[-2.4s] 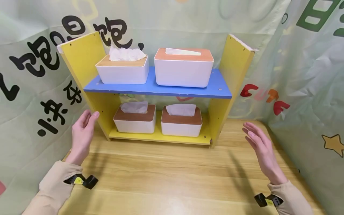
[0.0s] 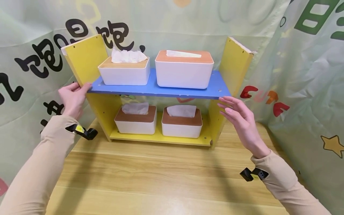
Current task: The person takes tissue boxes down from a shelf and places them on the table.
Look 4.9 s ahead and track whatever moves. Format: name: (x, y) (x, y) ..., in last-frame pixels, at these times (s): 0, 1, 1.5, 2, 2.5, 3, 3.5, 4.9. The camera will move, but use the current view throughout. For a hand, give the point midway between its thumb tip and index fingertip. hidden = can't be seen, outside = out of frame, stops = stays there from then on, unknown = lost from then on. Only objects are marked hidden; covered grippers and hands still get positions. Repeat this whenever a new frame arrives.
right hand: (228, 103) (229, 82) (223, 69) (216, 61) (210, 59) (202, 60) stops

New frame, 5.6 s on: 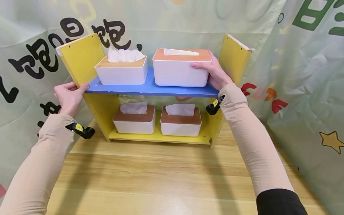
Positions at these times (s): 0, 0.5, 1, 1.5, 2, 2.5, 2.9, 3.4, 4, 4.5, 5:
white tissue box with orange wooden lid: (182, 67) (182, 67) (182, 68) (181, 67) (183, 66) (184, 66) (186, 65) (189, 66) (192, 71) (197, 81) (201, 92)
right hand: (198, 56) (198, 56) (198, 57) (198, 56) (200, 55) (202, 54) (204, 53) (208, 53) (212, 57) (218, 68) (223, 80)

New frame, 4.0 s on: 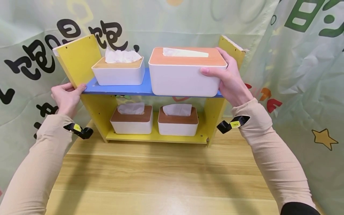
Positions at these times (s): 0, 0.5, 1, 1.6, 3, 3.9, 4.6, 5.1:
white tissue box with orange wooden lid: (188, 71) (193, 80) (196, 91) (198, 106) (214, 136) (230, 148) (241, 151) (245, 151)
right hand: (207, 57) (213, 68) (219, 79) (221, 95) (234, 131) (250, 145) (261, 149) (264, 148)

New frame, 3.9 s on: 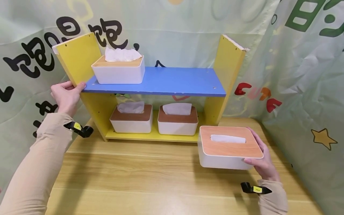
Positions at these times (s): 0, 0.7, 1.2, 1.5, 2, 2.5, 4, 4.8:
white tissue box with orange wooden lid: (230, 148) (241, 151) (244, 151) (244, 147) (241, 142) (242, 141) (238, 135) (237, 133)
right hand: (250, 144) (261, 148) (264, 148) (262, 143) (258, 136) (259, 137) (256, 133) (254, 126)

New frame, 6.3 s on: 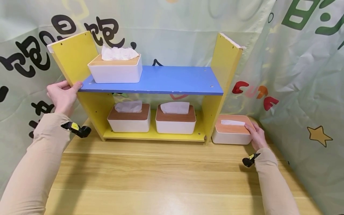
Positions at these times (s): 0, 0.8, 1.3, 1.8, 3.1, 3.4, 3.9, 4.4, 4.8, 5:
right hand: (250, 121) (252, 121) (259, 122) (262, 120) (247, 103) (240, 100) (223, 95) (206, 91) (190, 87) (184, 83)

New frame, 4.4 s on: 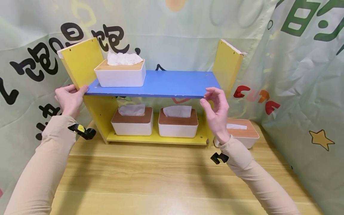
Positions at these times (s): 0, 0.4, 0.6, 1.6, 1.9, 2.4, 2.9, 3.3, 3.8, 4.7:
right hand: (208, 94) (193, 91) (186, 87) (158, 71) (153, 67) (146, 63) (140, 63) (138, 66) stops

